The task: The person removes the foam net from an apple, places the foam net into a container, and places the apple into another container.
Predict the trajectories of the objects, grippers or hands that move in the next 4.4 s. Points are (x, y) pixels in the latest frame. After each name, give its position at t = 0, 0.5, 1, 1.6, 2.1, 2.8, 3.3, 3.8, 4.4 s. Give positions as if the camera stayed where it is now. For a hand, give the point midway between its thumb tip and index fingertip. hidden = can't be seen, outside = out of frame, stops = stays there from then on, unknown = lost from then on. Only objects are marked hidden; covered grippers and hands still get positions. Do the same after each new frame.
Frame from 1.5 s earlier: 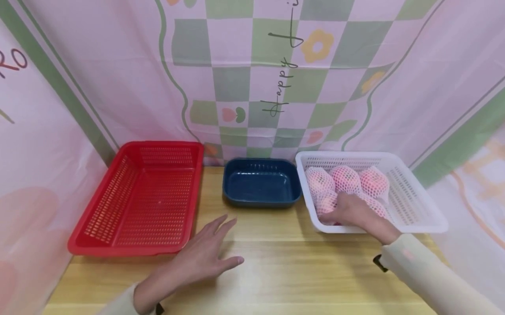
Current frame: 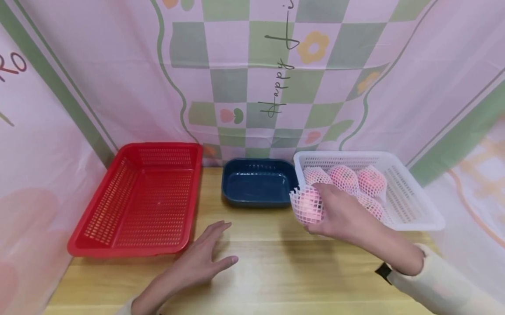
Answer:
red apple: (311, 207) (289, 229) (275, 249) (266, 255) (260, 257) (260, 257) (257, 256) stops
white foam net: (308, 206) (286, 228) (272, 249) (264, 255) (259, 257) stops
left hand: (246, 239) (245, 239) (247, 239) (251, 240) (257, 249) (264, 256) stops
right hand: (319, 207) (299, 230) (287, 250) (279, 255) (272, 257) (270, 257) (268, 253) (263, 251) (264, 251)

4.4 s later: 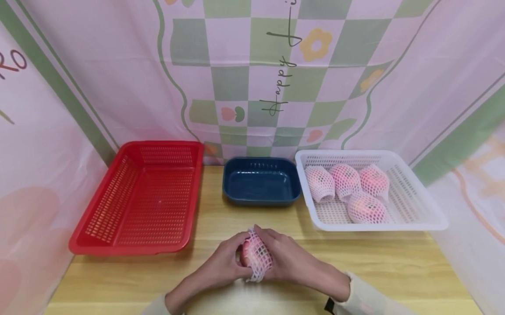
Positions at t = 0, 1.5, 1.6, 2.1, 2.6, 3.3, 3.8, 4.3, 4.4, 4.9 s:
red apple: (255, 254) (247, 247) (247, 248) (245, 248) (245, 248) (240, 245) (228, 233) (208, 206) (203, 201) (183, 181)
white foam net: (258, 255) (263, 250) (264, 249) (274, 235) (276, 208) (273, 180) (271, 181) (273, 183) (276, 184) (278, 184)
left hand: (266, 255) (262, 248) (262, 247) (261, 248) (259, 247) (256, 243) (244, 231) (221, 204) (216, 199) (196, 178)
right hand: (265, 250) (279, 243) (281, 241) (290, 226) (292, 201) (286, 174) (283, 175) (283, 174) (283, 174) (288, 169)

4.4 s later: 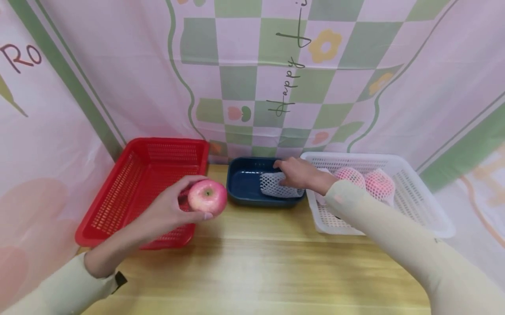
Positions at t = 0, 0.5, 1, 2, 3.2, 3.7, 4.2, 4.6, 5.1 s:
red apple: (208, 199) (189, 178) (171, 166) (155, 167) (156, 170) (156, 172) stops
left hand: (220, 197) (201, 176) (184, 162) (174, 165) (164, 166) (163, 169) unknown
right hand: (288, 175) (292, 170) (311, 162) (339, 175) (333, 191) (330, 190) (329, 188) (329, 189) (331, 191)

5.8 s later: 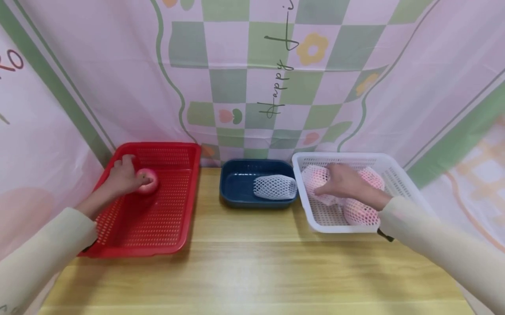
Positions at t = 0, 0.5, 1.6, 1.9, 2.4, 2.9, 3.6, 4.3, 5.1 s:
red apple: (317, 180) (318, 178) (287, 208) (281, 216) (275, 227) (272, 236) (269, 241) (268, 244) (260, 249)
white foam net: (316, 181) (316, 179) (283, 209) (278, 216) (272, 227) (269, 236) (266, 241) (265, 245) (259, 250)
left hand: (151, 168) (167, 164) (237, 202) (246, 213) (252, 222) (260, 226) (264, 237) (266, 243) (267, 246)
right hand: (329, 184) (328, 179) (297, 208) (292, 216) (287, 227) (283, 236) (281, 241) (278, 244) (271, 247)

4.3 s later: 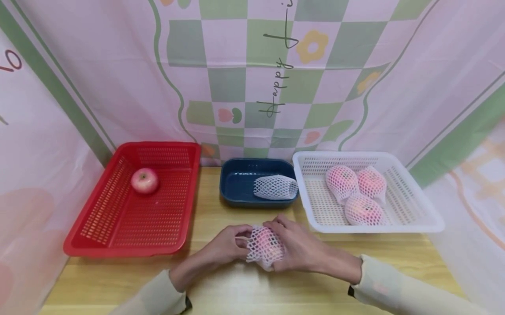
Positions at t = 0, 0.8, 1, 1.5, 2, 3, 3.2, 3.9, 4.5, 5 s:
red apple: (267, 245) (259, 249) (258, 250) (254, 248) (250, 247) (242, 246) (238, 247) (234, 253) (231, 252) (220, 246)
white foam net: (264, 246) (258, 251) (256, 252) (254, 251) (254, 249) (261, 249) (264, 247) (270, 234) (270, 204) (272, 176)
left hand: (265, 244) (266, 246) (265, 247) (263, 246) (256, 244) (256, 243) (254, 244) (249, 247) (245, 249) (234, 243)
right hand: (277, 245) (270, 248) (269, 248) (269, 247) (271, 248) (281, 243) (284, 240) (290, 228) (292, 202) (293, 173)

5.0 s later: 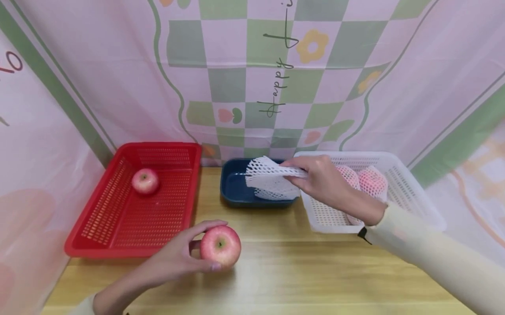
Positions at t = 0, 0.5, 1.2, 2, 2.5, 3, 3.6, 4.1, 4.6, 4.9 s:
red apple: (220, 247) (211, 232) (187, 187) (169, 164) (171, 166) (177, 172) (180, 176) stops
white foam net: (272, 176) (276, 158) (270, 159) (267, 167) (266, 171) (266, 168) stops
left hand: (235, 243) (225, 227) (199, 183) (180, 155) (184, 159) (190, 165) (190, 170) stops
right hand: (293, 173) (294, 154) (285, 155) (283, 161) (282, 162) (282, 160) (293, 157) (310, 159) (325, 164) (335, 168)

